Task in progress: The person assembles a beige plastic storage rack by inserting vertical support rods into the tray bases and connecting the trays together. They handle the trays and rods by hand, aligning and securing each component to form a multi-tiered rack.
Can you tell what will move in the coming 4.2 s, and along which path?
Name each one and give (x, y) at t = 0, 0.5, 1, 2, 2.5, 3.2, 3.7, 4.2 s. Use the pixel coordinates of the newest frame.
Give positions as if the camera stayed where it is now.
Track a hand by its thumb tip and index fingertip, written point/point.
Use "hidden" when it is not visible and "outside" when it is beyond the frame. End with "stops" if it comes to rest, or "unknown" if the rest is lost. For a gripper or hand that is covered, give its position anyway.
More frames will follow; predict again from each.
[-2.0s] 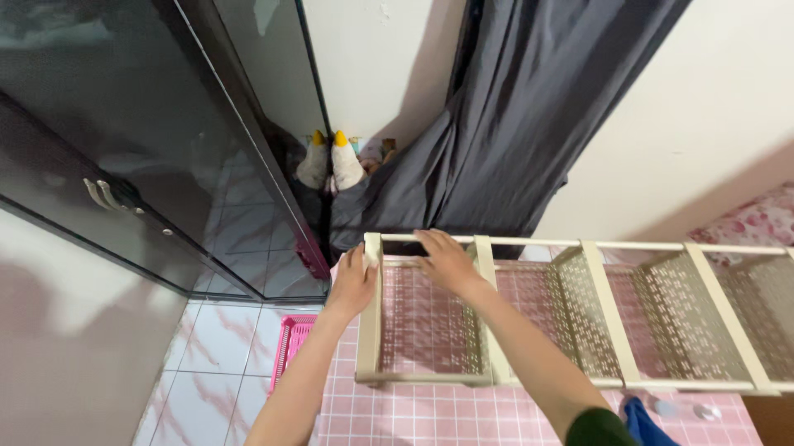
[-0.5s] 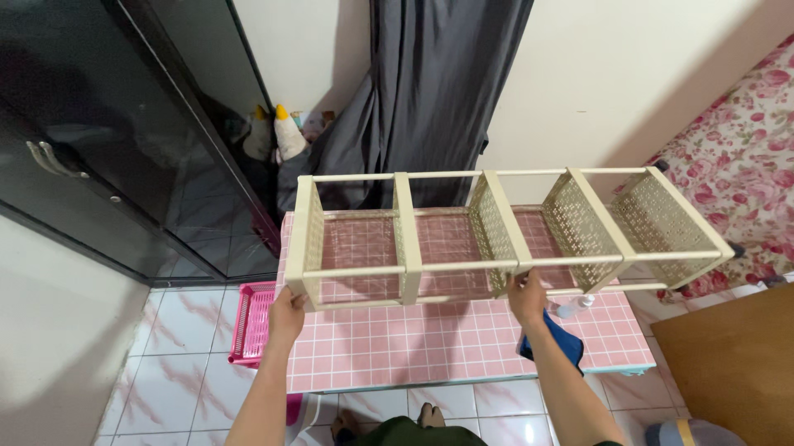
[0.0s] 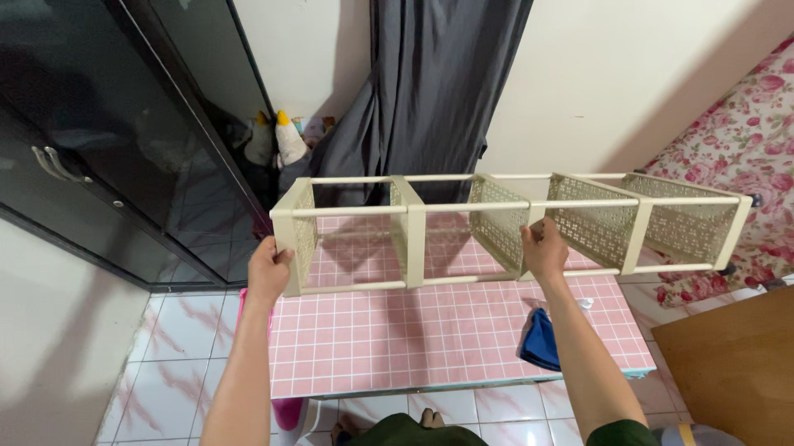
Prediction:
beige multi-tier plastic rack: (509, 230) (512, 229) (503, 236) (467, 238) (464, 239) (488, 238) (486, 232) (492, 231)
beige perforated tray: (295, 235) (284, 229) (284, 247) (278, 246) (277, 246) (291, 248) (284, 243) (284, 243)
beige support rod: (351, 287) (345, 277) (346, 300) (299, 299) stops
beige support rod: (350, 211) (338, 264) (336, 263) (348, 259) (346, 259) (349, 261) (349, 261) (337, 256)
beige support rod: (350, 200) (347, 221) (344, 244) stops
left hand: (292, 250)/(291, 243) (272, 208)/(274, 211) (273, 216)/(271, 217) (274, 252)/(278, 258) (276, 255)/(280, 256) (299, 310)/(296, 303) (322, 316)/(316, 319) (402, 256)/(390, 251)
right hand: (523, 229)/(534, 233) (522, 201)/(529, 205) (502, 199)/(514, 199) (284, 269)/(290, 263) (278, 272)/(280, 252) (388, 296)/(410, 275) (392, 277)/(417, 263) (411, 243)/(410, 222)

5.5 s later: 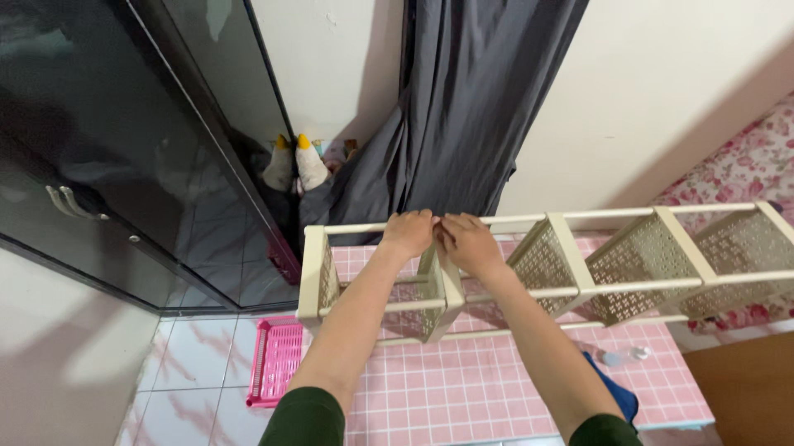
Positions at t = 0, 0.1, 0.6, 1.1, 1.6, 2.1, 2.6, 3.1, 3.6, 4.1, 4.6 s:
beige multi-tier plastic rack: (548, 270) (548, 270) (544, 264) (544, 264) (552, 271) (553, 255) (548, 267) (535, 274) (524, 277) (521, 284) (521, 284)
beige perforated tray: (318, 280) (318, 280) (318, 280) (318, 280) (318, 276) (319, 261) (314, 272) (314, 275) (316, 282) stops
beige support rod: (395, 342) (395, 342) (395, 342) (395, 342) (395, 342) (387, 337) (372, 210) (372, 348) (371, 346) (375, 346) (361, 348)
beige support rod: (387, 307) (387, 307) (387, 307) (387, 307) (387, 307) (384, 253) (376, 198) (370, 204) (369, 215) (367, 223) (367, 223)
beige support rod: (403, 280) (403, 280) (403, 280) (403, 280) (403, 280) (386, 280) (386, 351) (385, 327) (385, 337) (279, 387) (279, 387)
left hand: (435, 218)/(426, 223) (436, 217)/(426, 222) (423, 215)/(415, 211) (323, 325)/(286, 316) (334, 328)/(317, 330) (332, 303)/(315, 298) (321, 278)/(298, 258) (319, 265)/(299, 243) (321, 267)/(302, 250) (343, 282)/(327, 260) (421, 349)/(416, 344)
right hand: (443, 234)/(441, 221) (442, 234)/(441, 223) (449, 239)/(447, 220) (548, 319)/(555, 316) (552, 307)/(571, 294) (560, 280)/(573, 271) (552, 256)/(563, 254) (537, 247)/(546, 241) (524, 248)/(534, 247) (496, 267)/(505, 250) (422, 320)/(430, 291)

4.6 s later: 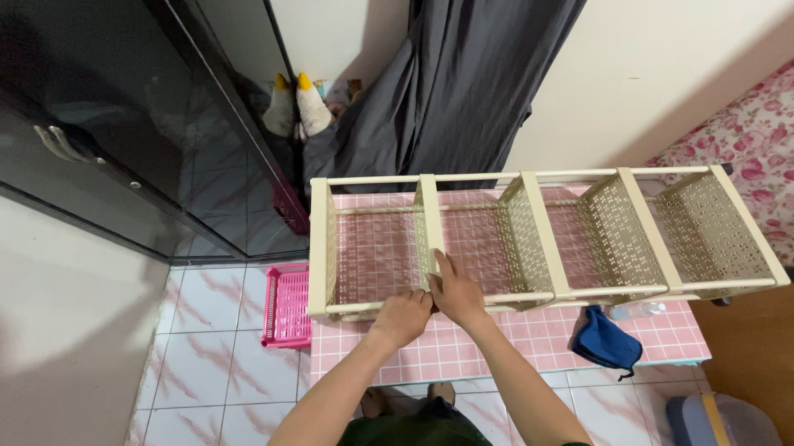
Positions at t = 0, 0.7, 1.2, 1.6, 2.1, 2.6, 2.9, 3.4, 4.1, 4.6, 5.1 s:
beige perforated tray: (323, 248) (323, 248) (317, 243) (318, 244) (317, 245) (316, 249) (316, 247) (313, 254) (321, 265) stops
beige support rod: (370, 306) (346, 308) (368, 306) stops
left hand: (429, 308)/(424, 303) (408, 314)/(402, 285) (303, 289)/(304, 297) (303, 289)/(304, 296) (324, 324)/(311, 318) (322, 322)/(310, 315) (301, 327)/(295, 301) (297, 214)/(293, 212) (316, 181)/(316, 182) (316, 183)/(314, 182) (326, 187)/(311, 185)
right hand: (430, 280)/(439, 251) (422, 278)/(430, 252) (315, 312)/(317, 304) (313, 319)/(316, 305) (373, 326)/(370, 316) (382, 323)/(377, 315) (369, 340)/(366, 323) (358, 219)/(358, 212) (327, 189)/(326, 186) (325, 192)/(321, 174) (348, 219)/(341, 214)

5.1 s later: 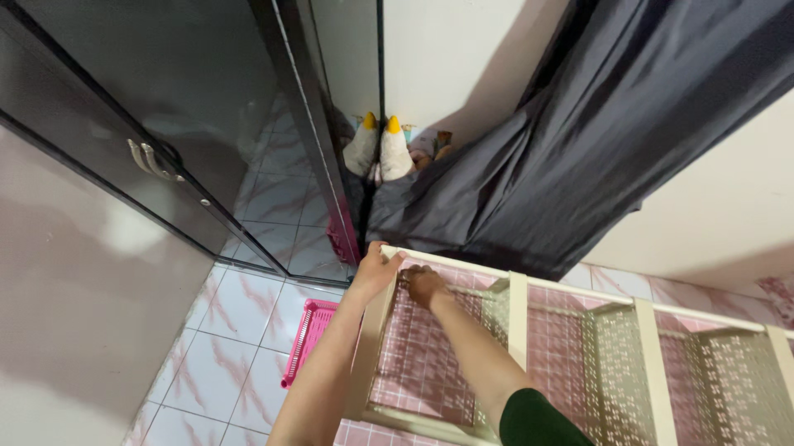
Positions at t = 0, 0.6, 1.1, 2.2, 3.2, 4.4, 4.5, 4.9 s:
beige multi-tier plastic rack: (627, 372) (621, 344) (621, 345) (694, 405) stops
beige perforated tray: (372, 337) (375, 333) (364, 335) (381, 349) outside outside stops
beige support rod: (428, 427) (428, 427) (428, 427) (428, 427) (428, 427) (428, 427) (428, 427) (429, 409)
left hand: (402, 254)/(383, 243) (403, 251)/(385, 242) (387, 249)/(371, 242) outside/(490, 423) outside outside/(330, 433) outside/(363, 430) (497, 435)/(497, 411)
right hand: (411, 283)/(403, 274) (403, 272)/(399, 267) (398, 283)/(405, 270) (484, 355)/(481, 332) outside outside outside (521, 443)/(514, 413)

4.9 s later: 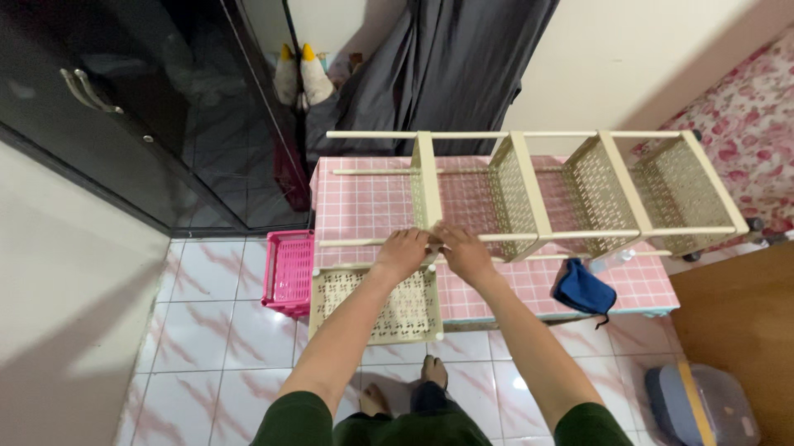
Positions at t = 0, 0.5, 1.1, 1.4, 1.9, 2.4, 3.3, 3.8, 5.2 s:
beige support rod: (372, 242) (367, 249) (364, 307) (380, 294) (376, 284) stops
beige support rod: (372, 134) (372, 134) (372, 134) (372, 134) (372, 134) (372, 134) (374, 137) (373, 146) (388, 220)
left hand: (426, 249)/(425, 235) (414, 251)/(411, 248) (399, 310)/(406, 299) (351, 303)/(354, 290) (342, 294)/(338, 276) (346, 301)/(342, 277) (409, 164)/(407, 145) (415, 151)/(415, 147) (356, 229)/(359, 218)
right hand: (444, 249)/(435, 229) (442, 248)/(437, 233) (424, 301)/(421, 296) (435, 294)/(434, 288) (413, 289)/(424, 274) (413, 294)/(420, 278) (433, 155)/(430, 141) (427, 147)/(426, 136) (437, 224)/(437, 218)

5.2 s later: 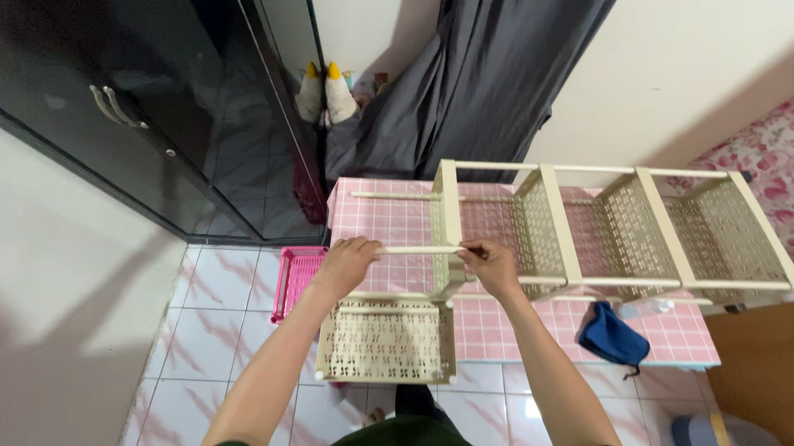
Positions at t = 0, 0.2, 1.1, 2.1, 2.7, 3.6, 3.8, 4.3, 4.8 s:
beige multi-tier plastic rack: (593, 233) (593, 233) (593, 233) (609, 225) (613, 210) (606, 203) (596, 206) (593, 208) (590, 209)
beige support rod: (409, 250) (405, 278) (395, 323) stops
beige support rod: (387, 295) (387, 295) (387, 295) (387, 295) (402, 278) (392, 283) stops
left hand: (375, 258)/(379, 246) (359, 288)/(362, 275) (357, 320)/(359, 314) (468, 254)/(454, 255) (464, 233)/(454, 240) (440, 283)/(438, 275) (440, 290)/(438, 276) (436, 288)/(439, 277) (429, 287)/(432, 280)
right hand: (461, 254)/(461, 248) (460, 283)/(461, 275) (441, 319)/(441, 313) (551, 247)/(580, 231) (559, 233)/(567, 206) (444, 238)/(459, 210) stops

